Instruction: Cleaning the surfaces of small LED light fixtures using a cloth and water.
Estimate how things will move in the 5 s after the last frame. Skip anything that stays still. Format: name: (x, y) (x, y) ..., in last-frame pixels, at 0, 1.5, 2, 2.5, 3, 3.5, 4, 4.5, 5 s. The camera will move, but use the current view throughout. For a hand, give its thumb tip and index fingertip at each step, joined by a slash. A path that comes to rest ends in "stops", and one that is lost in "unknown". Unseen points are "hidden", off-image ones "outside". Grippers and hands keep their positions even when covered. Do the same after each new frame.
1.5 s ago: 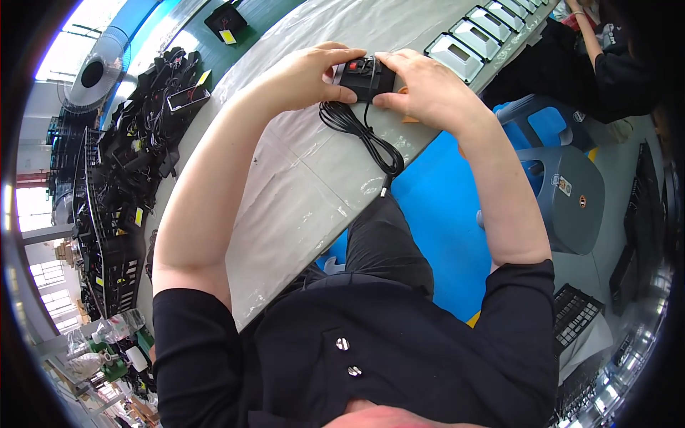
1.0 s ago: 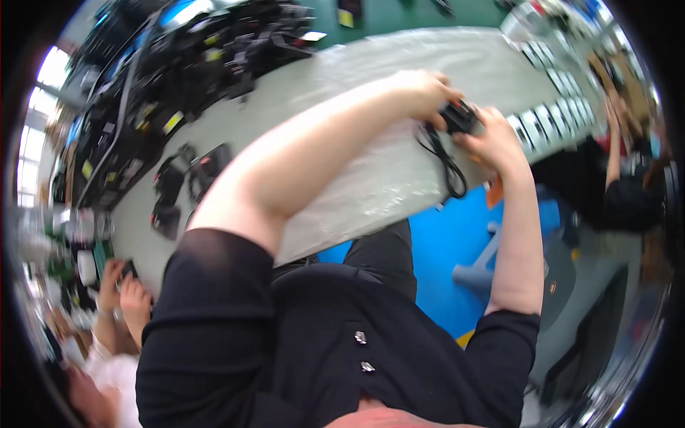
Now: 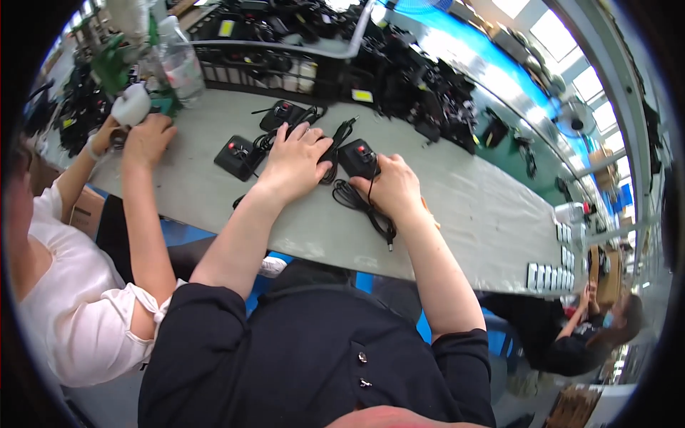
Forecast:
orange cleaning cloth: (429, 214) (463, 276) (460, 283) (457, 282) (459, 279) (481, 278) (490, 272) (544, 299) (513, 294)
black LED light with cable: (359, 158) (323, 145) stops
black LED light with cable: (305, 158) (275, 146) stops
black LED light with cable: hidden hidden hidden outside (456, 121) (439, 230) (498, 236) (556, 257) (473, 260)
black LED light with cable: hidden hidden hidden hidden hidden (402, 195) (410, 218) (427, 224) (427, 224)
left hand: (327, 163)/(327, 140) (218, 21)/(213, 14) outside unknown
right hand: (354, 181)/(378, 167) (466, 263)/(467, 259) (472, 265)/(470, 261) (471, 264)/(469, 260) (473, 260)/(474, 255) (440, 233)/(457, 213) (511, 235)/(512, 229) (573, 261)/(575, 251) (532, 253)/(524, 246)

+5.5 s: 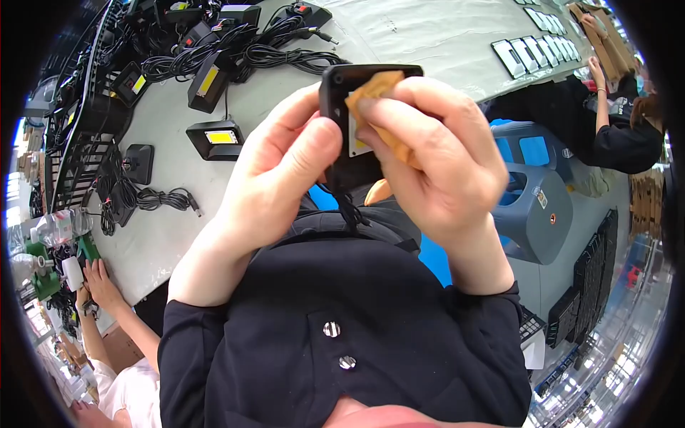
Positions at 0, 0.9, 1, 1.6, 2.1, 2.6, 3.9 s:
orange cleaning cloth: (381, 112) (399, 173) (425, 170) (417, 162) (478, 182) (476, 246) (457, 171)
black LED light with cable: (366, 123) (381, 131) (387, 143) (383, 141) (397, 161) (358, 148) (387, 104)
left hand: (327, 124)/(353, 85) (360, 185)/(354, 75) (365, 187)/(362, 77) (334, 150)/(359, 99) (334, 147)/(390, 111) (226, 135)/(336, 98) (395, 146)/(370, 45)
right hand: (371, 127)/(378, 107) (383, 168)/(389, 153) (406, 156)/(414, 139) (416, 180)/(418, 171) (480, 185)/(509, 176) (490, 213)/(485, 160) (460, 95)/(442, 102)

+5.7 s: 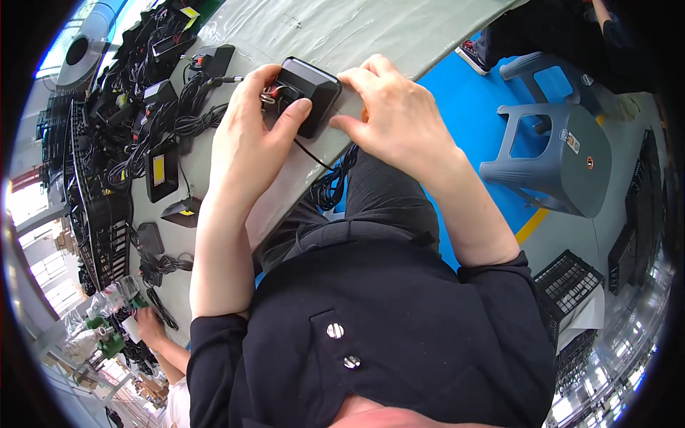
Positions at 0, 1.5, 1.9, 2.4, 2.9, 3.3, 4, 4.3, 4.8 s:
orange cleaning cloth: (365, 113) (395, 254) (252, 281) (188, 241) (278, 162) (324, 169) (298, 172) (283, 137) (243, 27)
black LED light with cable: (305, 96) (278, 204) (186, 263) (155, 288) stops
black LED light with cable: (184, 212) (184, 212) (184, 212) (184, 212) (184, 212) (187, 181) (85, 210) (106, 237) (139, 214)
black LED light with cable: (217, 61) (217, 61) (217, 61) (217, 61) (217, 61) (217, 61) (217, 61) (217, 61) (207, 100)
left hand: (302, 103)/(274, 70) (287, 226)/(253, 199) (200, 267)/(171, 256) (157, 281)/(130, 281) (235, 195)/(162, 172) (214, 181)/(161, 164) (84, 226)/(70, 200) (105, 250)/(96, 228) (157, 213)/(121, 207)
right hand: (343, 116)/(350, 86) (349, 245)/(349, 227) (216, 286)/(225, 268) (157, 230)/(151, 206) (266, 131)/(262, 106) (327, 131)/(315, 98) (221, 216)/(208, 193) (211, 164)/(204, 152) unknown

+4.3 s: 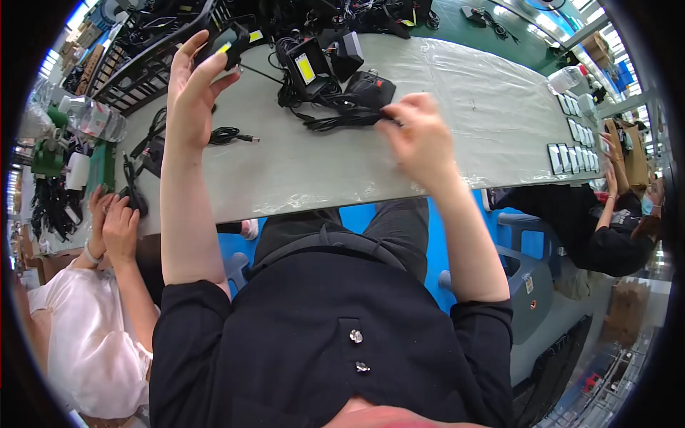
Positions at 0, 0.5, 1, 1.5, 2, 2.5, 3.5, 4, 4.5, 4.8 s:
orange cleaning cloth: (453, 157) (514, 114) (503, 181) (481, 191) (467, 193) (451, 196) (452, 169) (485, 161) (471, 188) (464, 189)
black LED light with cable: (223, 49) (275, 77) (292, 95) (315, 119) (345, 154) stops
black LED light with cable: (369, 91) (429, 92) (427, 132) (427, 132) (427, 132) (427, 132) (401, 135) (447, 119) (440, 129) (422, 130)
black LED light with cable: (307, 67) (307, 67) hidden hidden hidden hidden hidden (406, 86) (408, 77) (395, 74)
left hand: (221, 54)/(212, 32) (286, 96)/(263, 51) (379, 109)/(398, 85) (400, 99)/(410, 93) (391, 97)/(412, 92) (398, 105)/(419, 92) (367, 104)/(389, 62) (379, 89)/(385, 63) (386, 80)/(387, 66) (372, 70)/(375, 56)
right hand: (386, 121)/(388, 110) (536, 43)/(522, 42) (530, 116)/(523, 111) (468, 150)/(472, 122) (433, 154)/(432, 131) (429, 142)/(439, 98) (434, 100)/(440, 107) (470, 103)/(482, 109) (452, 135)/(452, 133) (454, 145)/(457, 142)

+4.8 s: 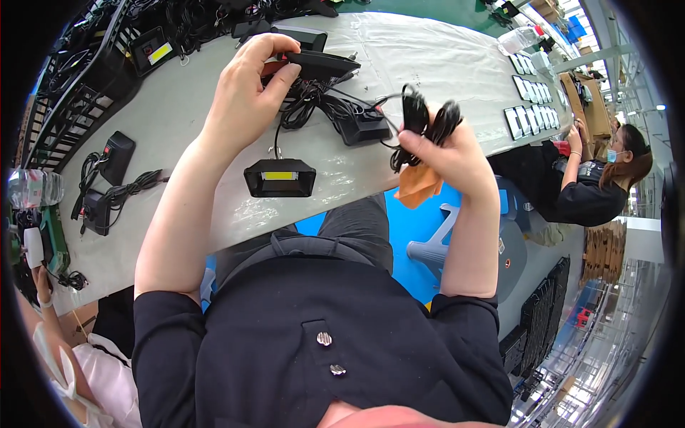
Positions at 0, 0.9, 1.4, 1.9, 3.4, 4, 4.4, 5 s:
orange cleaning cloth: (418, 184) (432, 173) (389, 184) (385, 172) (367, 138) (466, 140) (457, 134) (479, 211)
black LED light with cable: (280, 179) (280, 179) (280, 179) (280, 179) (280, 179) (280, 179) (280, 179) (309, 189)
black LED light with cable: (362, 125) (401, 70) stops
black LED light with cable: (321, 64) (328, 117) (356, 120) (364, 111) (349, 60) (479, 75) (463, 73) (442, 91)
black LED light with cable: hidden hidden hidden hidden hidden (271, 78) (217, 97) (214, 132)
left hand: (293, 66)/(294, 47) (273, 111)/(295, 79) (284, 109)/(288, 100) (286, 97)/(292, 81) (292, 57)/(301, 41) (250, 79)/(265, 57) (176, 65)/(173, 29) (285, 222)/(331, 161)
right hand: (402, 136)/(405, 131) (408, 141)/(412, 63) (348, 139)/(355, 86) (348, 148)/(355, 80) (326, 106)/(348, 29) (467, 72)/(467, 73) (451, 65)/(450, 70) (498, 170)/(492, 164)

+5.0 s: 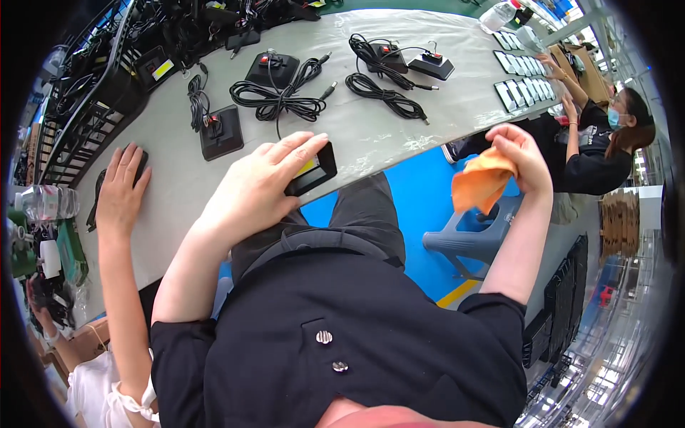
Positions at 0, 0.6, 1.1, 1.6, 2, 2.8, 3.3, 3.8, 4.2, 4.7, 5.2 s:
orange cleaning cloth: (482, 182) (438, 202) (450, 197) (476, 125) (459, 172) (416, 203) (433, 249) (443, 225) (452, 219) (443, 222) (376, 253)
black LED light with cable: (310, 168) outside outside (408, 76) (426, 135) (401, 140) (463, 164) (463, 167) (472, 165) (463, 173) (344, 183)
black LED light with cable: (272, 71) (277, 85) (272, 57) stops
left hand: (293, 205)/(329, 142) outside outside (406, 131)/(377, 16) (399, 176)/(405, 88) (380, 185)/(354, 91) (437, 224)/(452, 108) (460, 233)/(486, 113) (409, 106)/(429, 85) (389, 71)/(399, 30) (353, 263)/(302, 107)
right hand: (494, 138)/(488, 134) (469, 181)/(467, 164) (472, 180)/(472, 166) (475, 113)/(498, 89) (438, 144)/(457, 128) (426, 197)/(426, 178) (465, 185)/(440, 146) (459, 173)/(441, 162) (472, 170)/(456, 153) (471, 180)/(450, 154) (368, 188)/(350, 151)

